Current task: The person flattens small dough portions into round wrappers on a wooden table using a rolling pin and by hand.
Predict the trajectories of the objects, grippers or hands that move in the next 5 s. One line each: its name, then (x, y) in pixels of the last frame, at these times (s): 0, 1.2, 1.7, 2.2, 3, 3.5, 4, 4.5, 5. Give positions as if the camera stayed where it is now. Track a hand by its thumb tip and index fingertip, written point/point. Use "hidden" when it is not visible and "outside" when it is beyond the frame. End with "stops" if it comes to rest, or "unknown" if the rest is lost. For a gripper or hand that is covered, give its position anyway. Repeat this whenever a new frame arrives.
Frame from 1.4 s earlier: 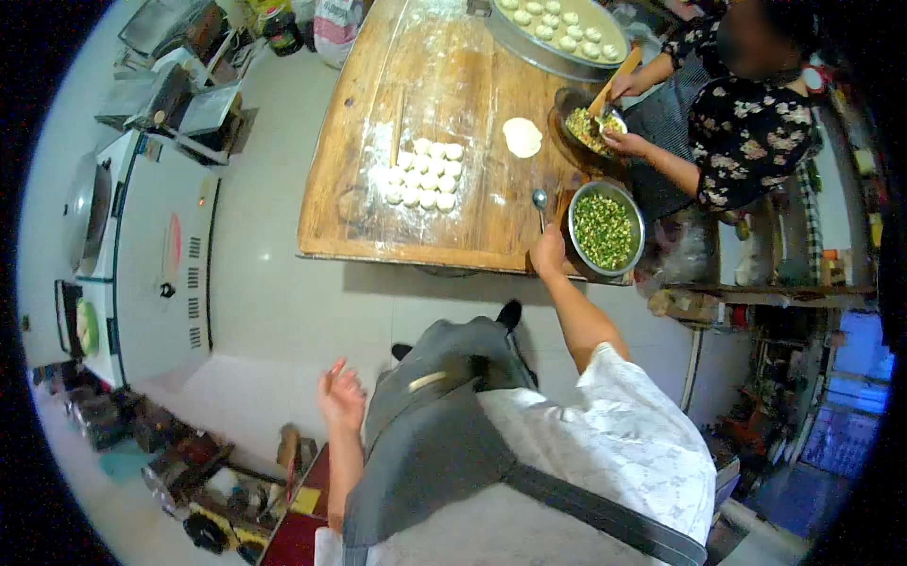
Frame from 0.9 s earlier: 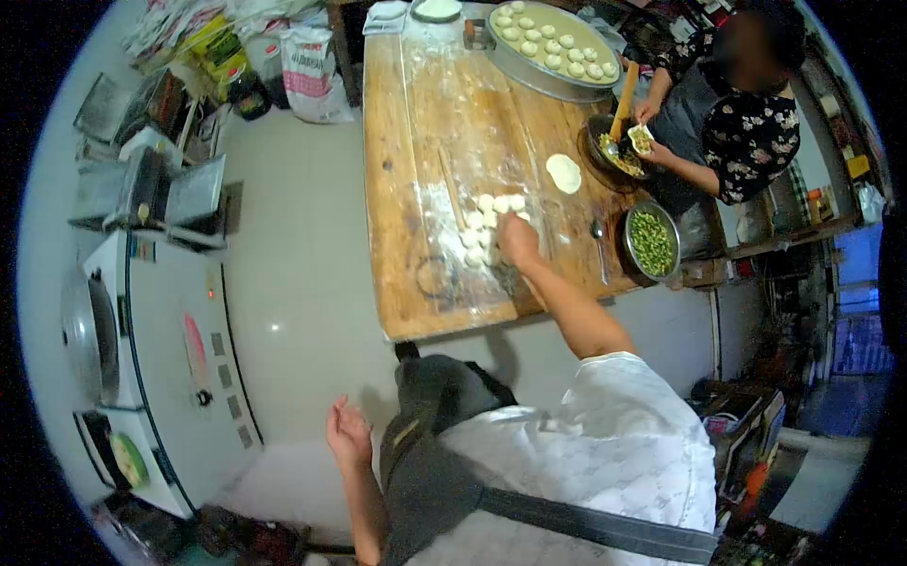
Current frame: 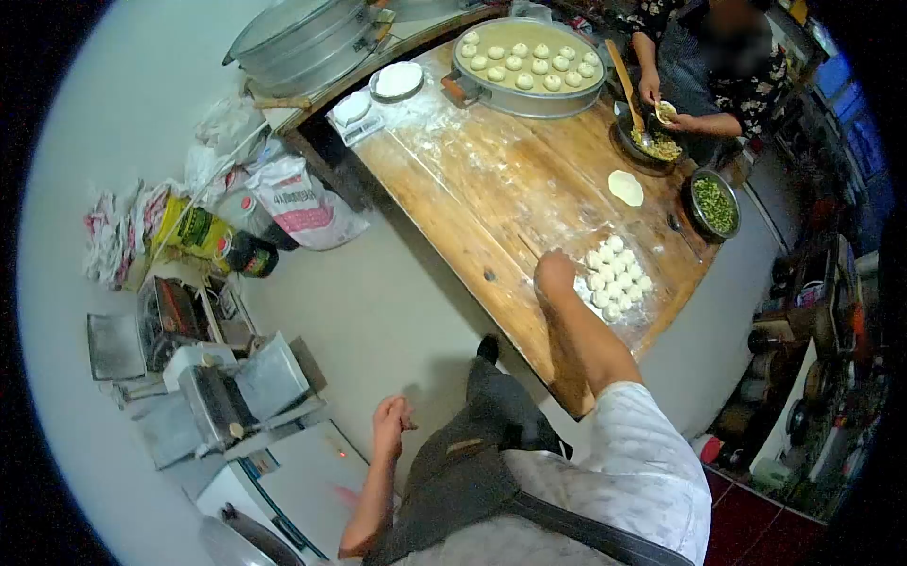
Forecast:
wooden rolling pin: (540, 256) (467, 228) (476, 223) (522, 326) (515, 341) (525, 332) (546, 346) (540, 339) (533, 338)
white dough portion: (594, 259) (594, 259) (594, 259) (594, 259) (594, 259) (594, 259) (594, 259) (594, 259) (572, 250)
left hand: (399, 399)/(405, 398) (391, 94)/(394, 90) (426, 115)/(431, 113) (525, 176)/(521, 149) (505, 153)/(500, 130) (514, 273)/(543, 254) (544, 316)/(571, 299) (536, 259)/(550, 238) (568, 257)/(576, 245)
right hand: (545, 265)/(547, 265) (453, 232)/(464, 224) (462, 224)/(476, 222) (509, 332)/(523, 331) (504, 345)/(519, 343) (514, 339)/(525, 340) (530, 350)/(544, 352) (526, 347)/(546, 344) (528, 347)/(544, 344)

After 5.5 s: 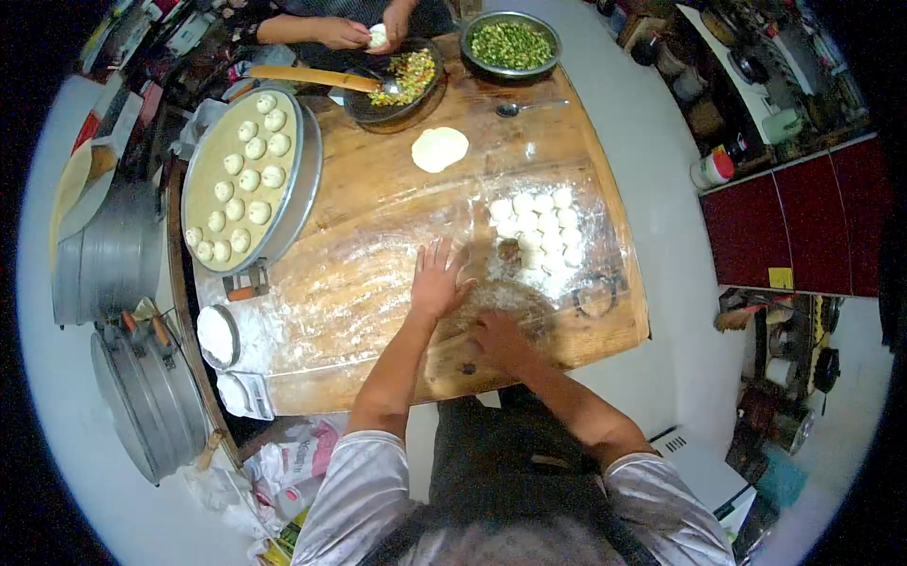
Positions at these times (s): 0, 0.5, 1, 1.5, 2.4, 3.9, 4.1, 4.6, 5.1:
wooden rolling pin: (485, 337) (480, 297) (463, 305) (475, 325) (477, 335) (503, 337) (500, 334) (493, 318) (488, 324)
white dough portion: (470, 286) (460, 301) (445, 318) (446, 318) (429, 288) (400, 164) stops
white dough portion: (507, 226) (507, 226) (507, 226) (507, 226) (507, 226) hidden hidden (471, 325) (459, 322)
left hand: (470, 283)/(463, 249) (460, 302)/(456, 290) (437, 311)/(437, 299) (434, 307)/(433, 299) (418, 291)/(420, 285) (483, 259)/(463, 224) (476, 261)/(466, 241) (469, 315)/(469, 304) (441, 321)/(442, 317)
right hand: (467, 343)/(473, 329) (469, 271)/(473, 267) (461, 279)/(459, 272) (463, 304)/(464, 302) (476, 324)/(473, 315) (499, 323)/(501, 312) (502, 310)/(502, 297) (488, 301)/(484, 292) (483, 309)/(477, 300)

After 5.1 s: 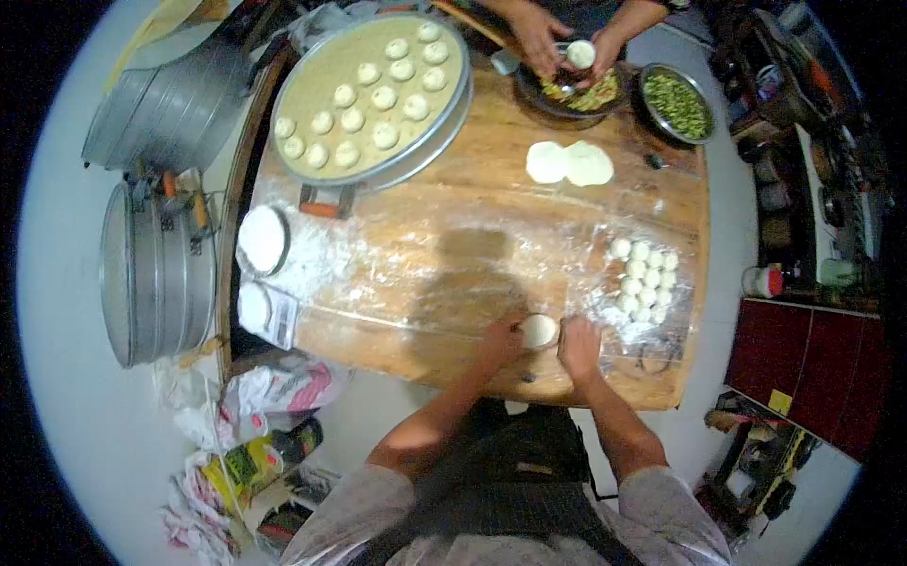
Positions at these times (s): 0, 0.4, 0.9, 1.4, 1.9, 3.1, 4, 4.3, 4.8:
wooden rolling pin: (564, 344) (568, 338) (562, 309) (558, 353) (569, 345) (572, 312) (567, 317) (564, 309) (560, 353)
white dough portion: (537, 331) (527, 330) (522, 313) (543, 179) stops
white dough portion: (621, 249) (621, 249) (621, 249) (621, 249) (575, 287) (545, 324) (538, 311) (525, 319) (591, 184)
white dough portion: (626, 303) (626, 303) (626, 303) (626, 303) (626, 303) (626, 303) (626, 303) (626, 303) (599, 307)
left hand: (521, 323)/(520, 319) (516, 319)/(514, 309) (513, 313)/(513, 304) (563, 255)/(561, 244) (580, 295)/(583, 276) (541, 327)/(542, 316) (539, 303)/(536, 299) (517, 314)/(516, 302) (614, 302)/(616, 276)
right hand: (566, 328)/(563, 317) (568, 323)/(567, 319) (566, 290)/(567, 285) (554, 333)/(557, 323) (570, 340)/(567, 330) (569, 291)/(570, 287) (559, 285)/(561, 278) (567, 286)/(568, 284) (557, 330)/(560, 320)

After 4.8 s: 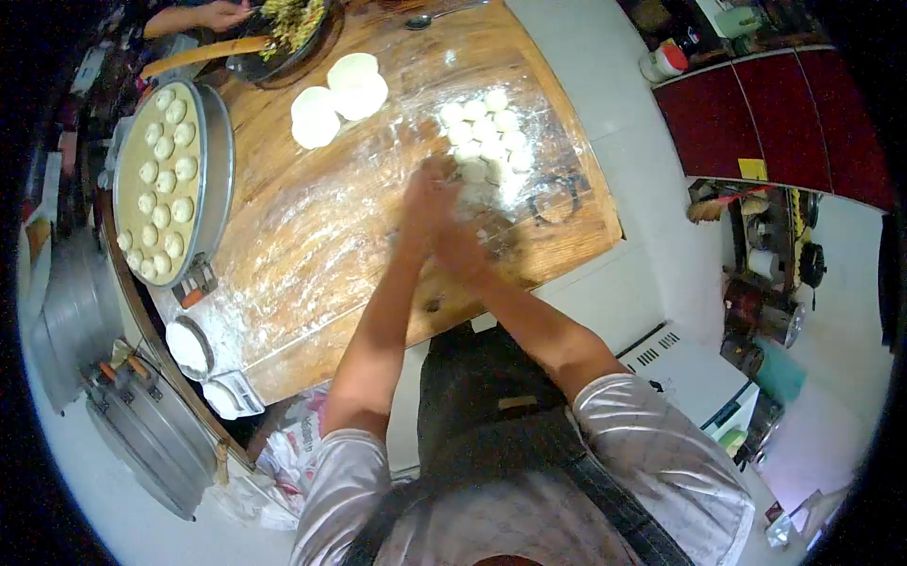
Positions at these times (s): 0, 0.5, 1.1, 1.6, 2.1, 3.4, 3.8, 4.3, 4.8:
wooden rolling pin: (456, 260) (458, 266) (465, 234) (436, 230) (416, 214) (449, 258) (464, 261) (465, 262) (455, 222)
white dough portion: (443, 198) (414, 226) (433, 238) (410, 248) (403, 241) (359, 92) stops
white dough portion: (468, 151) (468, 151) (468, 151) (468, 151) (468, 151) (445, 167) (438, 196) (435, 216) (432, 236)
left hand: (453, 184)/(438, 158) (429, 225)/(407, 206) (427, 228)/(422, 211) (406, 255)/(402, 238) (399, 246)/(397, 229) (445, 171)/(434, 157) (449, 202)/(437, 181) (442, 186)/(419, 156) (428, 234)/(420, 217)
right hand: (437, 242)/(434, 229) (454, 250)/(447, 242) (446, 218)/(444, 208) (423, 206)/(420, 196) (401, 189)/(402, 189) (430, 241)/(424, 227) (456, 248)/(453, 241) (458, 246)/(457, 237) (438, 204)/(433, 197)

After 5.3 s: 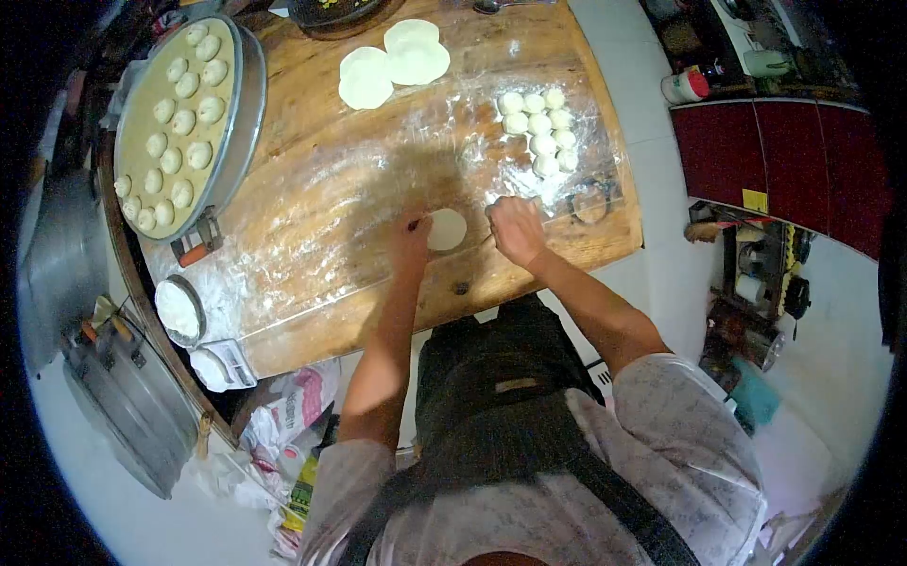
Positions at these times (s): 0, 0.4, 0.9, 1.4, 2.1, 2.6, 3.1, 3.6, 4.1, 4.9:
wooden rolling pin: (506, 235) (497, 231) (485, 224) (470, 195) (497, 238) (498, 243) (488, 200) (485, 199) (487, 226) (478, 231)
white dough portion: (445, 229) (442, 230) (438, 228) (425, 223) (454, 22) stops
white dough portion: (516, 123) (516, 123) (516, 123) (516, 123) (519, 128) (499, 160) (479, 192) (459, 225) (446, 226) (429, 240)
left hand: (432, 217)/(429, 210) (427, 212)/(425, 208) (418, 230)/(416, 222) (407, 228)/(399, 212) (522, 140)/(519, 114) (494, 177)/(473, 139) (475, 204)/(475, 190) (452, 216)/(446, 204) (432, 219)/(428, 210) (420, 229)/(418, 216)
right hand: (490, 208)/(487, 203) (487, 206)/(485, 203) (479, 205)/(477, 197) (461, 181)/(458, 170) (490, 227)/(489, 223) (495, 224)/(496, 223) (474, 170)/(473, 154) (459, 181)/(459, 176) (479, 206)/(478, 199) (466, 202)/(464, 200)

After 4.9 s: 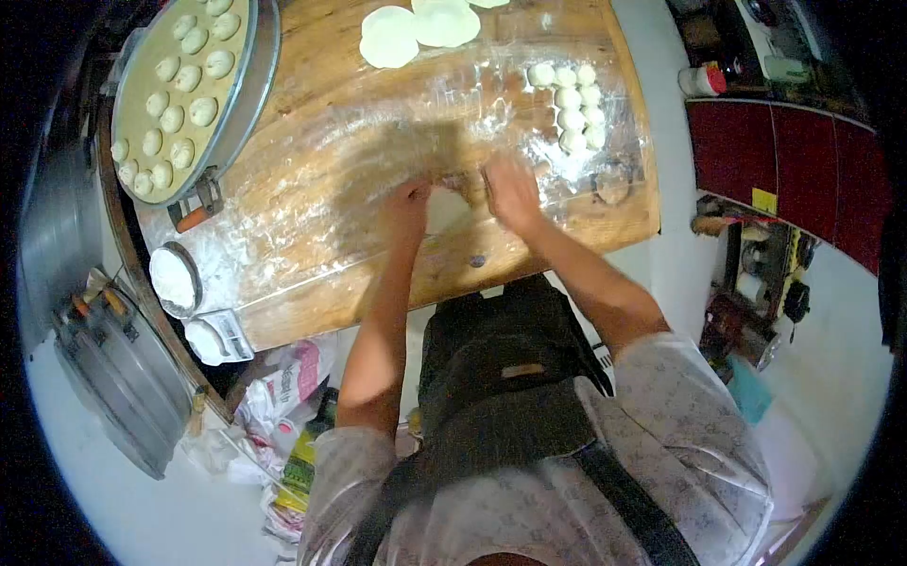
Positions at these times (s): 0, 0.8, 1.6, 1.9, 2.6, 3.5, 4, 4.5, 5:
wooden rolling pin: (500, 202) (488, 218) (507, 217) (509, 220) (518, 212) (517, 201) (522, 204) (509, 173) (497, 170)
white dough portion: (445, 209) (465, 20) stops
white dough portion: (541, 75) (541, 75) (541, 75) (541, 77) hidden (474, 206) (470, 204) (464, 196) (460, 184)
left hand: (436, 197)/(435, 184) (311, 213)/(287, 206) (518, 96)/(496, 63) (539, 90)/(542, 66) (509, 149)/(495, 114) (469, 188)/(461, 188) (454, 195)/(454, 185) (460, 193)/(454, 185) (446, 187)/(440, 174)
right hand: (490, 171)/(487, 168) (494, 199)/(495, 194) (501, 208)/(496, 188) (510, 210)/(504, 190) (520, 200)/(518, 192) (511, 178)/(511, 174) (507, 178)/(508, 174) (495, 153)/(492, 145) (482, 147)/(480, 136)

